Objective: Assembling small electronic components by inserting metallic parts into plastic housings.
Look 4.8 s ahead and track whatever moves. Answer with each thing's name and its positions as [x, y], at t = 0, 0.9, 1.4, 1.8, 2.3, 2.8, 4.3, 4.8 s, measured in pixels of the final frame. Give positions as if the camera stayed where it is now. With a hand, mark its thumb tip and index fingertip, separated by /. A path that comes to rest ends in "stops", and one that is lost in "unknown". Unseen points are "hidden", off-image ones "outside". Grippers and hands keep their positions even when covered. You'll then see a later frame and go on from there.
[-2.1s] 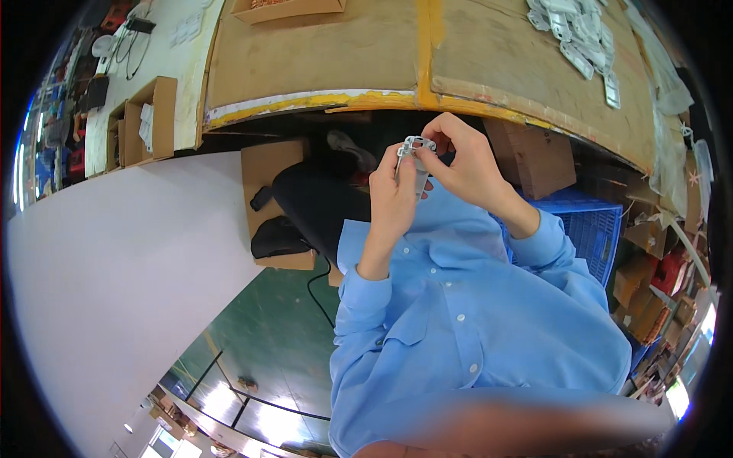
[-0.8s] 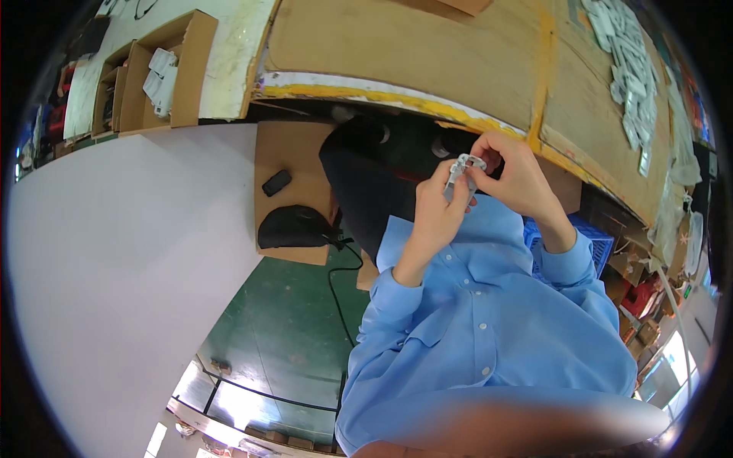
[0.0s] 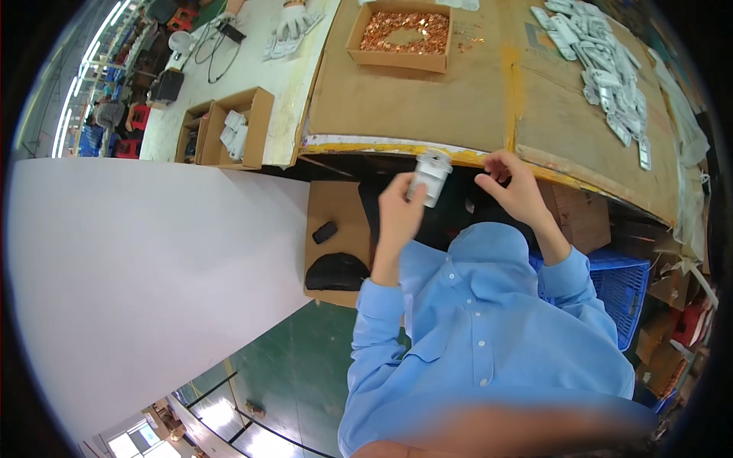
white plastic housing: [429, 177] [261, 67] [292, 56] stops
white plastic housing: [644, 153] [642, 160] [635, 164] [463, 148] [394, 179] [386, 179] [438, 158] [482, 168]
small copper contact: hidden hidden hidden hidden hidden hidden [453, 124] [470, 145]
left hand: [423, 187]/[421, 180] [265, 73]/[253, 78] [332, 101]/[327, 98] [448, 165]/[448, 153] [392, 174]/[400, 170] [393, 176]/[398, 171] [442, 175]/[442, 145] [481, 187]/[483, 152]
right hand: [480, 179]/[488, 167] [641, 175]/[651, 175] [632, 180]/[639, 177] [479, 176]/[487, 146] [448, 65]/[451, 58] [423, 26]/[419, 25] [463, 123]/[463, 120] [486, 160]/[489, 155]

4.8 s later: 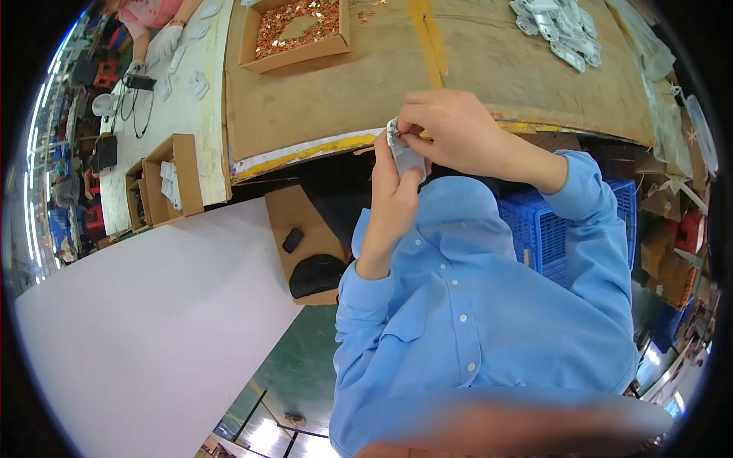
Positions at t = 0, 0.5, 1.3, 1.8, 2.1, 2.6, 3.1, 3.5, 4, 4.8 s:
white plastic housing: [405, 149] [412, 160] [411, 163] [394, 154] [388, 157] [398, 158] [368, 144] [214, 107] [168, 86] [163, 95]
white plastic housing: hidden hidden hidden hidden hidden hidden hidden [535, 16] [535, 3] [369, 140]
small copper contact: [388, 125] [413, 143] hidden hidden hidden hidden hidden hidden hidden hidden
left hand: [415, 167]/[407, 126] [405, 151]/[416, 141] [408, 152]/[418, 145] [400, 148]/[403, 144] [390, 153]/[394, 148] [399, 153]/[403, 149] [360, 148]/[356, 151] [212, 111]/[210, 118] [175, 88]/[162, 98] [375, 140]/[358, 123]
right hand: [411, 136]/[413, 129] [422, 148]/[427, 133] [421, 149]/[429, 137] [404, 144]/[406, 132] [397, 148]/[398, 134] [405, 149]/[409, 135] [417, 130]/[411, 107] [534, 13]/outside [532, 4]/outside [365, 125]/[352, 104]

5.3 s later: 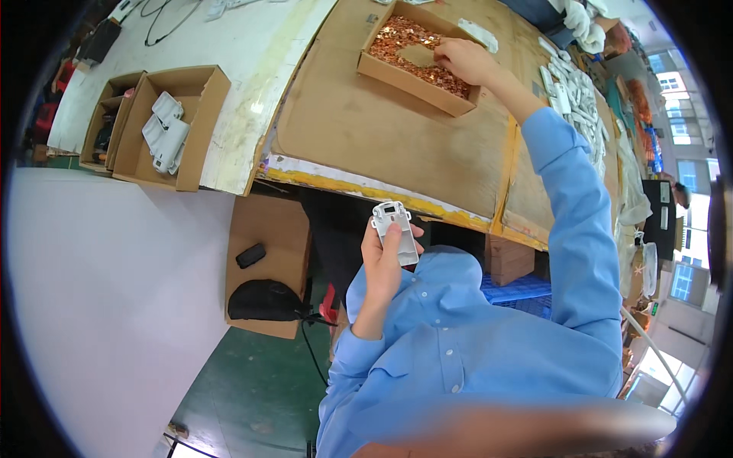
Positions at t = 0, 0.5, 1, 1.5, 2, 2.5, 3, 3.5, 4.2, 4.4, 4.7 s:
white plastic housing: [395, 232] [389, 221] [455, 220] [476, 234] [473, 245] [472, 248] [468, 248] [457, 247] [242, 81] [226, 42] [260, 5]
white plastic housing: hidden hidden hidden hidden hidden hidden hidden hidden [567, 171] [567, 175] [540, 167]
left hand: [393, 221]/[400, 216] [393, 215]/[384, 196] [467, 223]/[459, 202] [485, 241]/[481, 221] [485, 241]/[486, 237] [484, 245]/[485, 240] [484, 249]/[483, 238] [473, 246]/[470, 235] [252, 82]/[243, 91] [234, 49]/[222, 56] [341, 44]/[332, 36]
right hand: [441, 57]/[440, 57] [447, 52]/[445, 51] [483, 215]/[488, 210] [498, 231]/[508, 225] [495, 239]/[506, 234] [492, 246]/[501, 239] [495, 250]/[500, 237] [484, 247]/[491, 235] [561, 182]/[571, 176] [562, 190]/[565, 186] [555, 189]/[557, 181]

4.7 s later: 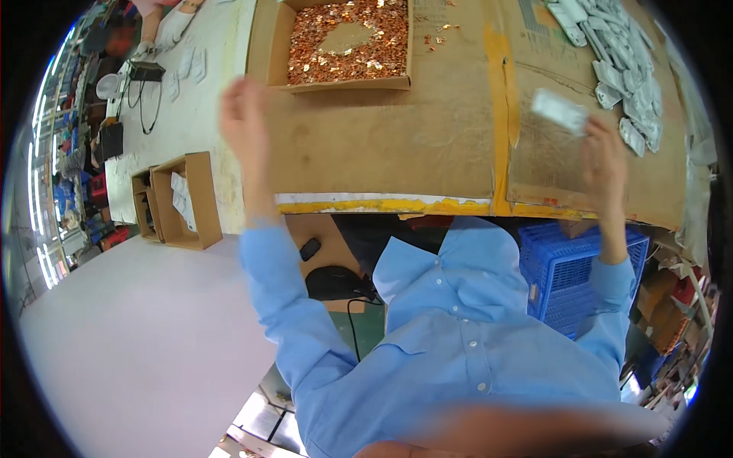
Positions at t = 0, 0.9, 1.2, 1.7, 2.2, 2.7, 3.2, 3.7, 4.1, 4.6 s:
white plastic housing: [560, 111] [370, 231] [367, 229] [367, 229] [411, 235] [428, 247] [434, 255] stops
left hand: [254, 86]/[248, 79] [366, 225]/[371, 212] [364, 223]/[368, 208] [372, 229]/[364, 208] [423, 231]/[417, 208] [434, 244]/[428, 219] [430, 257]/[432, 230] [431, 246]/[438, 231] stops
right hand: [587, 139]/[588, 127] [366, 26]/[367, 24] [375, 31]/[382, 29] [360, 39]/[354, 33] [424, 238]/[428, 234] [439, 239]/[443, 234] [439, 250]/[448, 230] [443, 254]/[449, 238] stops

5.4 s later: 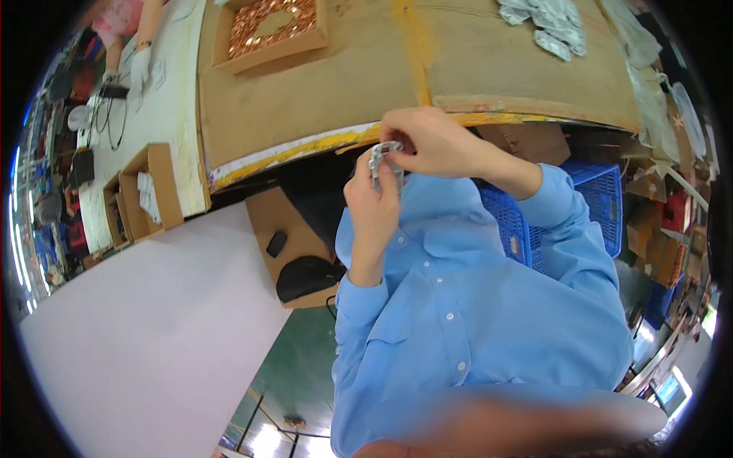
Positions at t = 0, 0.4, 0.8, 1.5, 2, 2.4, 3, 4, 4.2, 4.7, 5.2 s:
white plastic housing: [386, 166] [380, 171] [366, 161] [213, 121] [167, 71] stops
white plastic housing: hidden hidden outside outside outside [319, 116] [296, 169] [280, 176] [285, 175] [282, 171] [292, 167]
left hand: [387, 160]/[387, 146] [381, 162]/[384, 151] [374, 157]/[363, 141] [211, 119]/[195, 115] [167, 90]/[145, 102] [349, 127]/[343, 92] [329, 174]/[309, 140] [295, 177]/[307, 153] [291, 179]/[315, 151] [287, 177]/[313, 147] [292, 170]/[312, 145]
right hand: [394, 153]/[393, 142] [388, 158]/[387, 144] [378, 146]/[377, 137] [425, 1]/outside outside [361, 112]/[341, 106] [288, 6]/[284, 3] [300, 1]/outside [308, 1]/outside [295, 5]/[295, 3] [285, 29]/[288, 29]

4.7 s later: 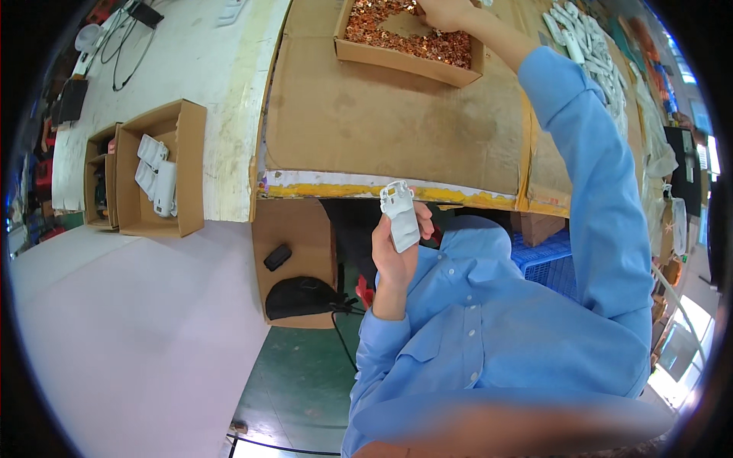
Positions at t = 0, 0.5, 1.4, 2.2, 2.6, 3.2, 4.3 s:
white plastic housing: [400, 215] [426, 220] [516, 250] [505, 250] [507, 253] [501, 253] [507, 251]
left hand: [381, 215]/[410, 188] [398, 212]/[421, 189] [491, 241]/[486, 211] [483, 240]/[482, 224] [486, 243]/[487, 230] stops
right hand: [426, 17]/[424, 14] [451, 51]/[451, 52] [503, 231]/[507, 223] [493, 237]/[502, 226] [496, 244]/[502, 234] [491, 245]/[500, 238] [499, 247]/[505, 233]

